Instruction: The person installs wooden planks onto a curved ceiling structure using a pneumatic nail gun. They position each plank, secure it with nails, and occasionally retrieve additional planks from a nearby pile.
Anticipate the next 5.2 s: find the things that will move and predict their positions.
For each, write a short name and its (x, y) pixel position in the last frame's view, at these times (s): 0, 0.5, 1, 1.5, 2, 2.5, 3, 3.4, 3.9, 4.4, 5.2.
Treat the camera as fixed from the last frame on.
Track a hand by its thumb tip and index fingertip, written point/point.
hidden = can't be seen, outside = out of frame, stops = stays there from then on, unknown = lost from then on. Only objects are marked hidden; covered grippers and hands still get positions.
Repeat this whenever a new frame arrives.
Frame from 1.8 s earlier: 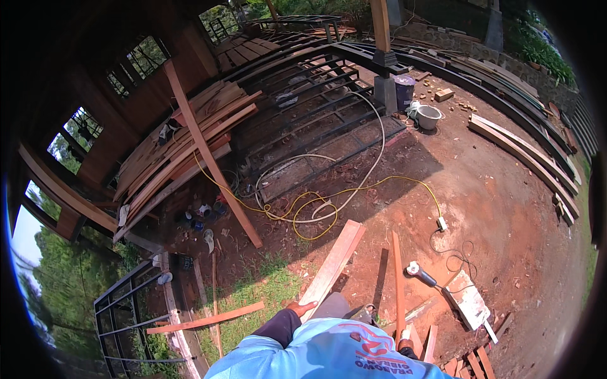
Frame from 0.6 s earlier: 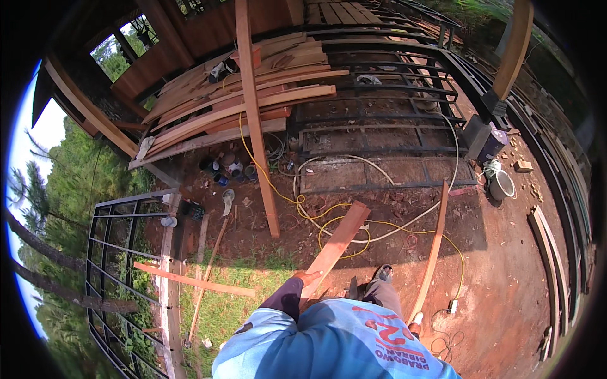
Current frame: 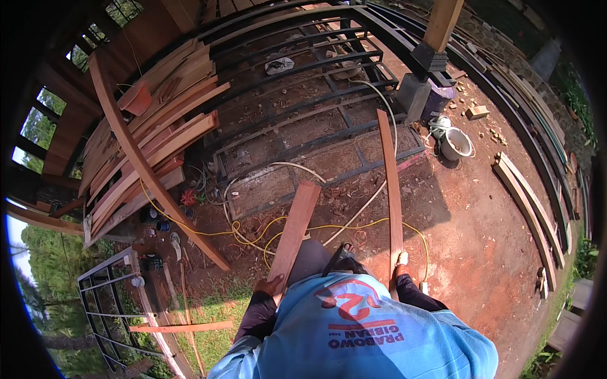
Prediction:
short wide reddish wooden plank: (287, 251) (277, 183) (264, 119) (275, 85) (276, 71) (272, 33) (262, 11) (254, 4) (226, 5) outside outside
long narrow wooden plank: (396, 223) (380, 169) (373, 114) (370, 78) (355, 47) (328, 24) (322, 8) outside outside outside outside
left hand: (282, 277)/(268, 284) (281, 198)/(276, 208) (266, 124)/(259, 144) (279, 91)/(265, 108) (287, 82)/(279, 85) (279, 30)/(271, 45) (266, 7)/(257, 21) outside/(248, 10) outside/(229, 11) outside/(210, 2) outside
right hand: (401, 259)/(397, 264) (390, 201)/(392, 211) (386, 141)/(388, 151) (387, 101)/(389, 110) (372, 61)/(373, 70) (351, 30)/(354, 38) (345, 12)/(348, 17) outside/(333, 3) outside outside outside

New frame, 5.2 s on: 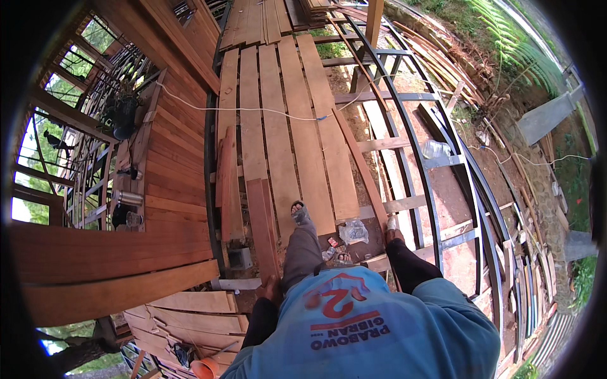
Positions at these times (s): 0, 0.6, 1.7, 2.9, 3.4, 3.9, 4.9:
short wide reddish wooden plank: (265, 246) (227, 130) (225, 45) (218, 9) (208, 0) outside outside
long narrow wooden plank: (372, 191) (339, 127) (311, 35) (281, 6) outside outside outside
left hand: (273, 277)/(267, 285) (233, 157)/(226, 174) (233, 62)/(226, 77) (224, 21)/(221, 26) (219, 9)/(217, 12) outside outside
right hand: (389, 226)/(390, 232) (359, 157)/(362, 172) (318, 46)/(320, 60) (286, 15)/(288, 20) (271, 1)/(273, 7) outside outside

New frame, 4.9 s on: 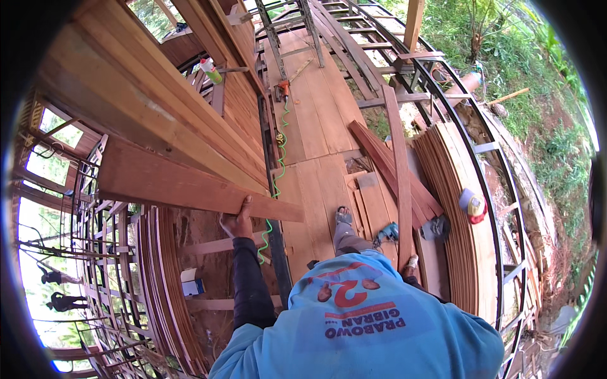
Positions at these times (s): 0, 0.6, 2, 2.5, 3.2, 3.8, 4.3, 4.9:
short wide reddish wooden plank: (218, 197) (237, 120) (244, 131) (242, 121) (257, 104) stops
long narrow wooden plank: (404, 194) (391, 120) outside outside (240, 6) outside (227, 3) (219, 4)
left hand: (248, 197)/(237, 195) (253, 121)/(246, 124) (253, 135)/(251, 139) (246, 126)/(241, 136) (202, 74)/(202, 81) outside outside outside
right hand: (413, 256)/(404, 268) (402, 158)/(398, 173) (341, 15)/(338, 19) (288, 4)/(288, 7) (254, 11)/(255, 18) (243, 14)/(240, 19) (237, 27)/(235, 29) (238, 26)/(232, 26)

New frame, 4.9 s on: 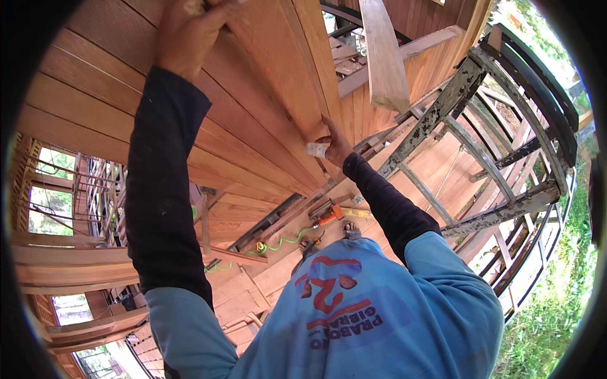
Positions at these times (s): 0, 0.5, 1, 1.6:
long narrow wooden plank: (280, 71) (246, 24) (221, 8) (205, 5)
left hand: outside (238, 28)/(229, 31) outside outside
right hand: (307, 147)/(319, 117) (315, 120)/(310, 118) (299, 100)/(293, 103) (258, 86)/(268, 79)

